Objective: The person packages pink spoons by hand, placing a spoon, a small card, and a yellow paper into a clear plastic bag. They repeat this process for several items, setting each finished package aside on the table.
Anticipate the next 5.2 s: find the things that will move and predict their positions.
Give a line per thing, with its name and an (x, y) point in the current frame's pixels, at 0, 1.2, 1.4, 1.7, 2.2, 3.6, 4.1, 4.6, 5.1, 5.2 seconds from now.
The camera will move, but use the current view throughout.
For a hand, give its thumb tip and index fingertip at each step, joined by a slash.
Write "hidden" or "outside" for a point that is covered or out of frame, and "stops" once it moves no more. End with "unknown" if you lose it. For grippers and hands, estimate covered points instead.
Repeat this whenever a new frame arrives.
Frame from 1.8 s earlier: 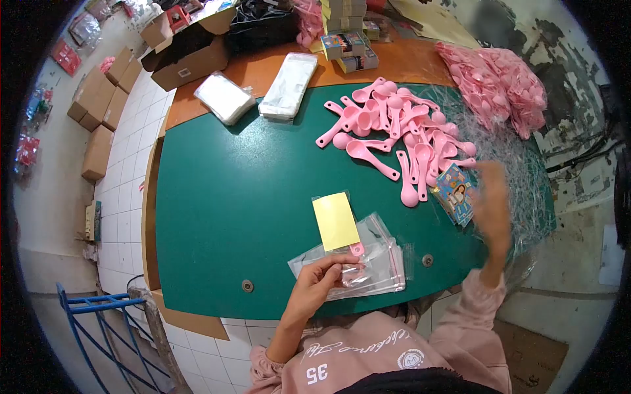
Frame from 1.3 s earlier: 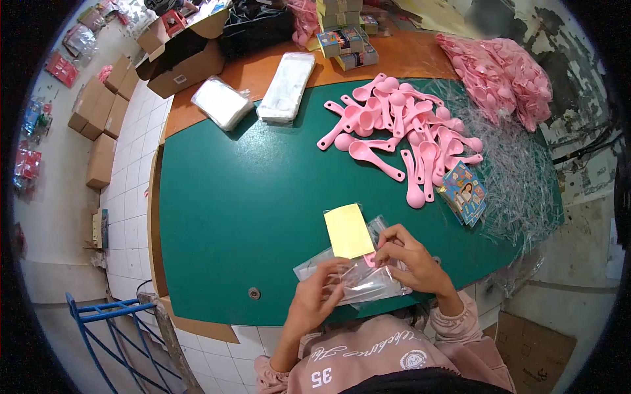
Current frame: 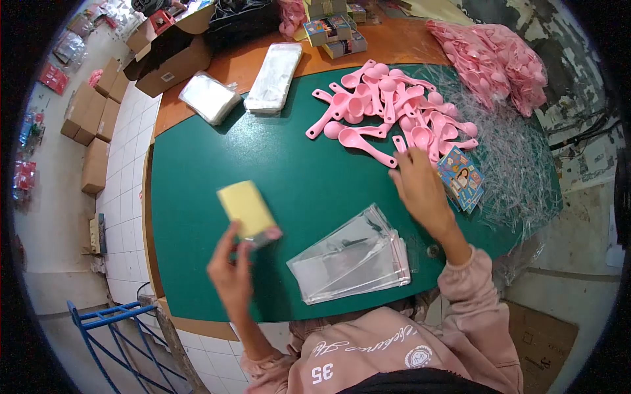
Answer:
clear packet with yellow card and pink spoon: (248, 213) (173, 208) stops
pink plastic spoon: (401, 149) (405, 245) (406, 249) (406, 249) (415, 243) (352, 259) (350, 256) (353, 258) (353, 256) (358, 257)
clear plastic bag: (340, 246) (356, 261) (355, 262) (357, 261) (358, 236) (359, 240) (361, 238) (361, 245) stops
picture card with yellow back: (460, 176) (460, 176) (460, 176) (460, 176) (460, 176) (460, 176) (466, 171) (426, 202) (407, 234) (389, 247)
left hand: (244, 243)/(232, 222) (366, 244)/(368, 238) (357, 232)/(355, 224) (368, 243)/(363, 233) (358, 232)/(350, 227) (354, 218)/(372, 228) (354, 218)/(369, 228) (361, 229)/(373, 226) (359, 229)/(370, 225) (364, 235)/(371, 227)
right hand: (397, 173)/(400, 160) (423, 234)/(425, 221) (423, 234)/(427, 229) (425, 235)/(428, 231) (433, 227)/(440, 212) (448, 200)/(440, 179) (492, 173)/(496, 166) (455, 191)/(445, 178) (431, 220)/(418, 204) (411, 236)/(399, 221)

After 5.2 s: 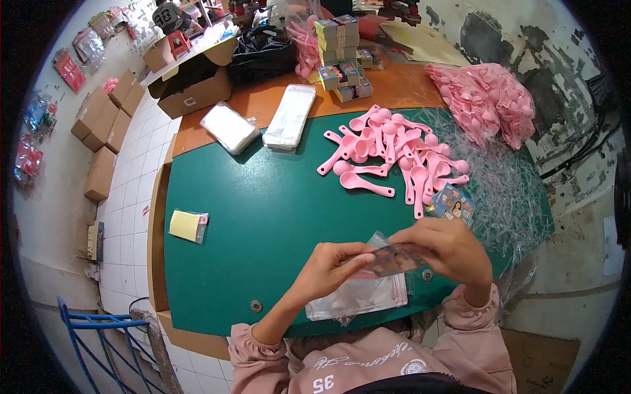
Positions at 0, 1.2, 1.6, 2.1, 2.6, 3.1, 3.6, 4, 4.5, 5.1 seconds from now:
pink plastic spoon: (363, 275) (352, 229) hidden hidden hidden hidden (364, 252) (362, 260) (357, 259) (354, 259)
clear plastic bag: (368, 262) (355, 223) (347, 225) (346, 234) (345, 235) (345, 236) (347, 239) (345, 244) (345, 239) (346, 237)
picture card with yellow back: (390, 260) (347, 214) (344, 216) (344, 228) (343, 228) (343, 229) (343, 231) (343, 237) (345, 233) (348, 231)
left hand: (368, 256)/(373, 251) (322, 236)/(317, 210) (329, 263)/(312, 238) (336, 268)/(318, 241) (334, 266)/(325, 244) (342, 270)/(334, 247) (345, 280)/(337, 255) (350, 277)/(335, 246) (336, 271)/(335, 246) (331, 280)/(333, 254)
right hand: (408, 253)/(398, 241) (375, 222)/(379, 216) (369, 273)/(358, 257) (360, 287)/(357, 274) (357, 283)/(356, 272) (364, 287)/(364, 273) (363, 295)/(361, 283) (355, 296)/(357, 288) (484, 181)/(484, 169) (417, 273)/(418, 262)

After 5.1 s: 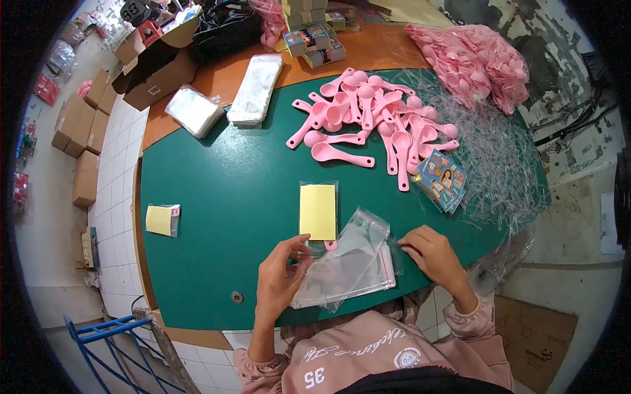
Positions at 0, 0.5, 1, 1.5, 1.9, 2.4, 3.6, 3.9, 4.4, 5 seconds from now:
pink plastic spoon: (330, 242) (324, 245) (336, 251) (336, 263) (334, 266) (223, 221) (170, 213) hidden hidden hidden
clear plastic bag: (318, 218) (316, 218) (315, 234) (316, 240) (315, 242) (203, 211) (160, 186) stops
picture card with yellow back: (318, 212) (317, 211) (313, 229) (315, 238) (315, 240) (200, 208) (156, 187) stops
pink plastic spoon: (340, 156) (340, 156) (340, 156) (340, 156) (340, 156) (339, 155) (408, 241) (395, 254) (395, 219) (362, 252)
left hand: (308, 265)/(307, 237) (300, 259)/(299, 252) (321, 276)/(310, 263) (319, 283)/(311, 278) (308, 278)/(300, 277) (215, 243)/(204, 223) (346, 253)/(346, 243) (334, 248)/(331, 239) (343, 246)/(340, 229) (348, 258)/(353, 264)
right hand: (404, 252)/(404, 241) (490, 154)/(485, 147) (349, 268)/(349, 256) (345, 265)/(347, 263) (341, 264)/(343, 254) (363, 171)/(359, 156) (426, 223)/(432, 210) (408, 237)/(413, 225) (431, 205)/(435, 196) (387, 239)/(391, 227)

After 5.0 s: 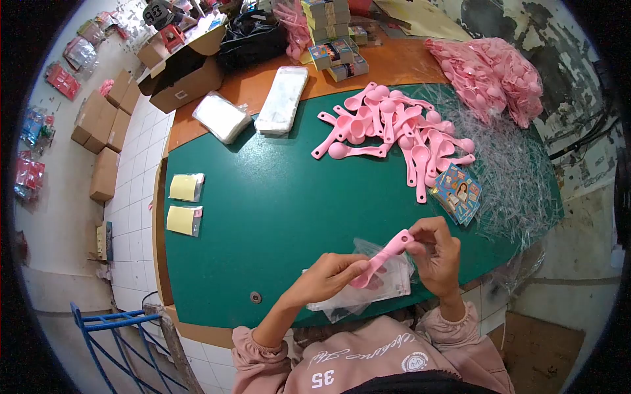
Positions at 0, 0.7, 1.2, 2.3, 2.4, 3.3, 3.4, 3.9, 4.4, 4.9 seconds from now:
pink plastic spoon: (381, 258) (339, 274) (339, 261) (357, 236) (356, 236) (357, 247) (356, 248) (355, 255) (350, 250) (358, 250)
clear plastic bag: (357, 268) (350, 256) (354, 242) (360, 231) (360, 230) (341, 229) (341, 230) (340, 235) (337, 230) (344, 232)
picture card with yellow back: (458, 191) (459, 187) (424, 190) (357, 225) (360, 224) (340, 222) (340, 223) (339, 228) (336, 222) (342, 223)
left hand: (367, 263)/(371, 270) (351, 244)/(368, 243) (354, 230)/(367, 226) (330, 249)/(332, 210) (328, 248)/(332, 212) (336, 275)/(316, 240) (335, 274)/(312, 240) (339, 268)/(321, 233) (332, 260)/(342, 255) (319, 269)/(326, 258)
right hand: (404, 246)/(408, 236) (473, 192)/(480, 183) (455, 184)/(453, 173) (384, 220)/(383, 214) (384, 221)/(385, 219) (357, 289)/(356, 277) (354, 290)/(353, 278) (354, 297)/(357, 289) (481, 165)/(483, 157) (366, 260)/(363, 250)

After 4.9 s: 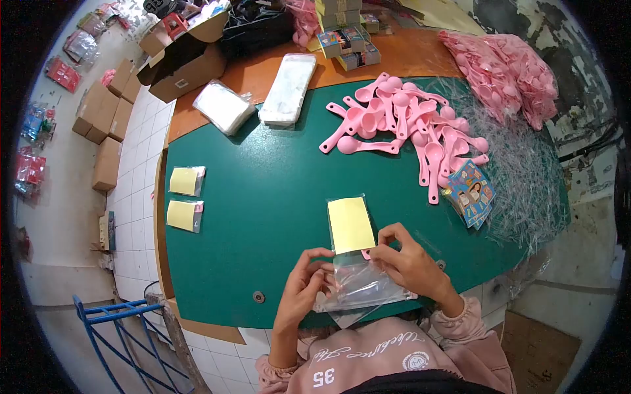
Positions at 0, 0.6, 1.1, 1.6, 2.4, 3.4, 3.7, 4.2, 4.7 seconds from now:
pink plastic spoon: (367, 253) (370, 261) (369, 260) (370, 267) (215, 224) (215, 224) hidden hidden hidden
clear plastic bag: (352, 233) (354, 235) (353, 234) (352, 240) (208, 201) stops
picture card with yellow back: (351, 225) (353, 232) (352, 231) (351, 237) (207, 198) stops
pink plastic spoon: (434, 170) (434, 170) (434, 170) (434, 170) (416, 173) (411, 190) (436, 232) (411, 247) (378, 263)
clear plastic bag: hidden hidden hidden hidden (369, 280) (363, 276) (374, 271) (355, 251) (367, 260)
left hand: (325, 272)/(332, 260) (345, 268)/(340, 267) (344, 264)/(332, 260) (336, 249)/(319, 232) (383, 265)/(380, 252) (364, 289)/(367, 284) (371, 280)/(373, 273) (366, 249)/(366, 230) (379, 257)/(382, 265)
right hand: (375, 264)/(372, 255) (373, 258)/(380, 254) (376, 254)/(374, 239) (373, 263)/(371, 236) (433, 198)/(436, 189) (434, 200)/(435, 193) (456, 231)/(455, 215) (436, 234)/(448, 215) (409, 236)/(415, 226)

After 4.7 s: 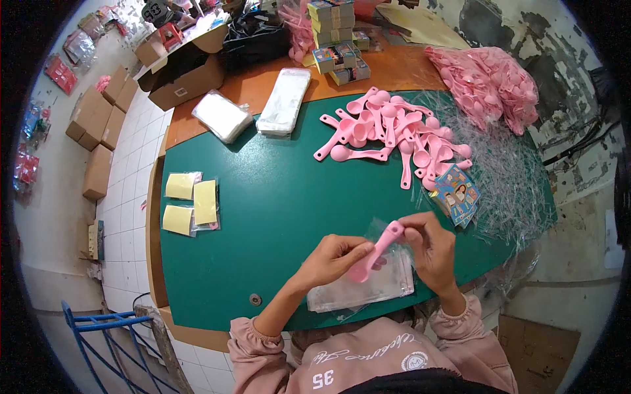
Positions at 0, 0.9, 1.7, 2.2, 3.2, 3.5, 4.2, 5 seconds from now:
pink plastic spoon: (376, 252) (339, 234) (344, 239) (343, 245) (355, 213) stops
clear plastic bag: (363, 256) (351, 219) (353, 228) (361, 230) (358, 206) (339, 192) stops
picture card with yellow back: (456, 192) (452, 172) (392, 207) (372, 219) (354, 195) (339, 179) (342, 182) (340, 186)
left hand: (374, 251)/(377, 261) (349, 201)/(361, 206) (354, 207)/(360, 210) (357, 215)/(350, 174) (323, 215)/(325, 201) (324, 215)/(318, 198) (325, 221)/(323, 198) (330, 225)/(330, 201)
right hand: (401, 229)/(407, 221) (474, 174)/(474, 166) (412, 194)/(404, 181) (372, 220)/(364, 208) (373, 205)/(380, 203) (365, 235)/(352, 207) (343, 238)/(344, 226) (407, 220)/(410, 211)

